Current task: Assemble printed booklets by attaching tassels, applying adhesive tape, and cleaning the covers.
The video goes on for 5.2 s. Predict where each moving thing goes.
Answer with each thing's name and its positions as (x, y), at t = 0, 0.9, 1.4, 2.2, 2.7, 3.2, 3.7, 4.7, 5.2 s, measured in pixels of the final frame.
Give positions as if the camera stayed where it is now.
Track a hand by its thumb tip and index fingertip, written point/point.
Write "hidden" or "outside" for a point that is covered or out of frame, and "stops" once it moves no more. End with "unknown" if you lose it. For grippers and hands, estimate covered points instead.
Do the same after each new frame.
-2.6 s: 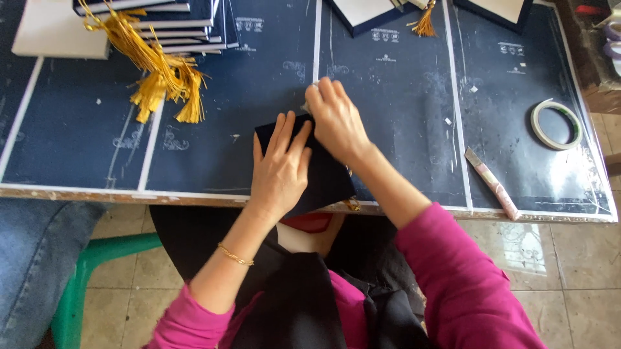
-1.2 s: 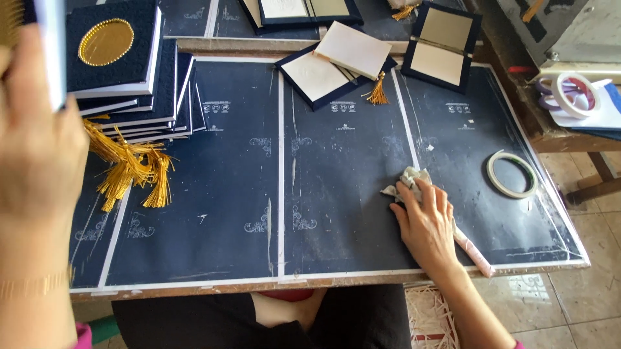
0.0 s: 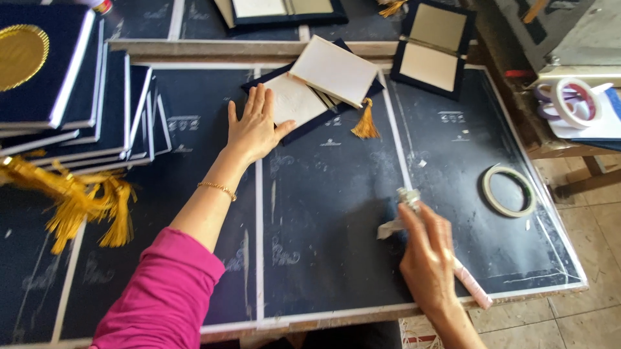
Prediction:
pink utility knife: (466, 279) (438, 228) (250, 209) hidden hidden hidden hidden hidden hidden
open navy booklet cover: (306, 95) (269, 190) (265, 191) (277, 194) (268, 196) (265, 198) (261, 198) (262, 204) (255, 206)
left hand: (295, 120)/(268, 88) (186, 221)/(189, 199) (194, 219)/(200, 197) (197, 220)/(203, 198) (212, 217)/(205, 199) (218, 219)/(202, 202) (218, 218)/(202, 201) (242, 254)/(242, 247) (216, 239)/(215, 241)
right hand: (419, 230)/(403, 208) (433, 239)/(436, 224) (252, 221)/(231, 206) (231, 208)/(214, 190) (261, 247)/(240, 221) (260, 255)/(246, 230) (262, 254)/(238, 230) (280, 266)/(262, 244) (279, 267)/(258, 244)

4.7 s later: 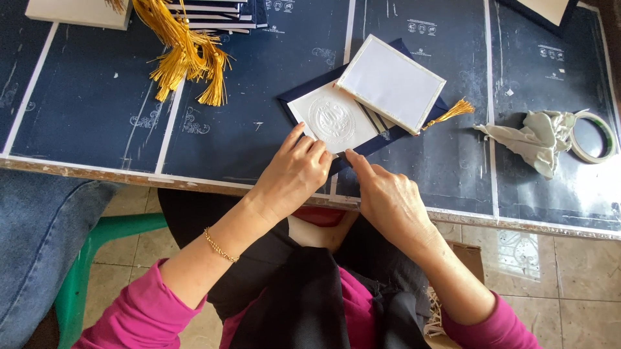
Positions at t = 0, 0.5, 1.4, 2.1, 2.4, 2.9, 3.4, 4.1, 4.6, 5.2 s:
pink utility knife: hidden hidden (320, 123) (318, 125) (317, 118) (313, 116) (333, 122) (296, 226) (460, 280) (381, 208)
open navy booklet cover: (361, 112) (361, 109) (356, 107) (355, 109) (350, 106) stops
torn white and gold paper strip: (314, 142) (309, 139) hidden (302, 129) (299, 132) (275, 107) (239, 111) (280, 182) (452, 268) hidden
small white paper scrap: hidden hidden hidden (296, 166) (296, 166) (296, 166) (296, 166) (309, 198) hidden hidden
left hand: (321, 164)/(323, 157) (304, 141)/(303, 142) (267, 104)/(258, 104) (300, 133)/(300, 137) (295, 131)/(294, 133) (260, 109)/(265, 112) (227, 106)/(238, 113) (274, 185)/(279, 185) (291, 143)/(294, 146) (266, 100)/(275, 101)
right hand: (365, 178)/(349, 155) (364, 179)/(345, 154) (312, 140)/(319, 121) (313, 139)/(315, 122) (305, 139)/(314, 119) (302, 135)/(306, 103) (322, 131)/(314, 117) (306, 216)/(305, 218) (447, 280)/(455, 290) (442, 281)/(466, 294)

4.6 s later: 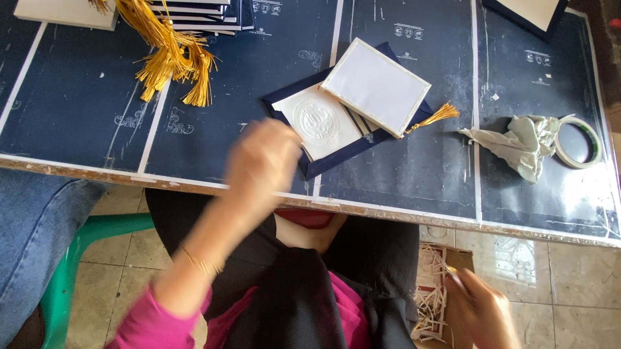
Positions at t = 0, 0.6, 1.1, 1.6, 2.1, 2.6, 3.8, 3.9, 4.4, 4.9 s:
pink utility knife: (460, 283) (382, 210) (303, 135) (299, 138) (372, 214) (495, 318) (546, 228) (558, 228) outside (561, 200)
open navy booklet cover: (346, 112) (346, 112) (351, 112) (349, 111) (431, 110) stops
white page block with gold tassel: (376, 87) (376, 87) (376, 87) (376, 87) (376, 87) (386, 98) (432, 84) (427, 113) (492, 225) (538, 247)
left hand: (295, 143)/(298, 147) (271, 102)/(279, 103) (279, 108)/(277, 110) (271, 102)/(272, 105) (356, 204)/(353, 212) (377, 110)/(420, 59) (418, 62)/(418, 56) (410, 102)/(414, 102) (462, 208)/(449, 206) (500, 235)/(477, 218)
right hand: (447, 283)/(455, 293) (442, 284)/(466, 297) (304, 135)/(296, 117) (301, 136)/(293, 115) (360, 213)/(364, 215) (493, 325)/(493, 334) (528, 230)/(514, 209) (535, 224)/(518, 207) (613, 201)/(612, 145) (549, 228)/(536, 161)

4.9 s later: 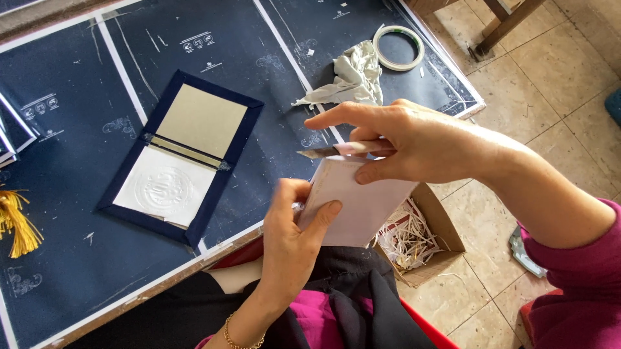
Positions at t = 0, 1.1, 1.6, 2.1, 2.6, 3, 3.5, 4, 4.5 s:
pink utility knife: (351, 148) (392, 165) (413, 159) (406, 208) (470, 213) (370, 159) (366, 160) (361, 157) (357, 153)
white page block with gold tassel: (357, 201) (380, 206) (372, 200) (332, 155) (349, 169) (360, 210) (342, 205) (336, 206) (331, 211)
clear plastic film: hidden (373, 160) (373, 160) (405, 191) hidden hidden hidden hidden hidden
left hand: (335, 203)/(318, 196) (377, 187)/(370, 175) (363, 178)/(360, 169) (323, 151)/(310, 136) (336, 153)/(334, 135) (362, 180)/(369, 160) (343, 175)/(353, 163) (338, 177)/(349, 163) (332, 184)/(342, 165)
right hand: (359, 176)/(311, 128) (397, 175)/(390, 148) (413, 166)/(406, 138) (417, 227)/(404, 201) (460, 215)/(464, 206) (376, 171)/(359, 133) (375, 171)/(353, 135) (369, 168)/(350, 134) (368, 158)/(342, 148)

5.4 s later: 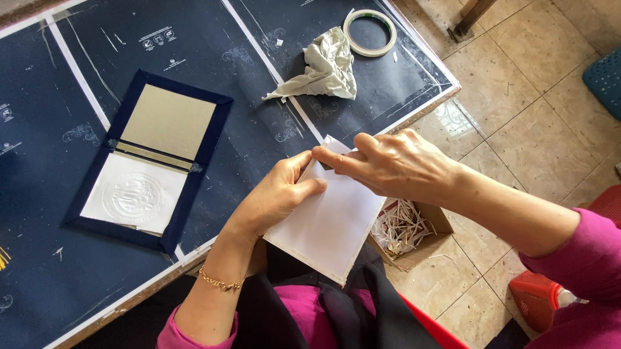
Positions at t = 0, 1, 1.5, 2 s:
pink utility knife: (330, 167) (332, 150) (323, 154) (334, 148)
white page block with gold tassel: (325, 215) (317, 212) (316, 212) (309, 147)
left hand: (330, 184)/(341, 167) (315, 181)/(325, 163) (316, 182)/(324, 161) (307, 172)/(282, 152)
right hand: (341, 167)/(316, 152) (342, 155)/(318, 145) (331, 156)/(309, 145) (342, 162)/(335, 129)

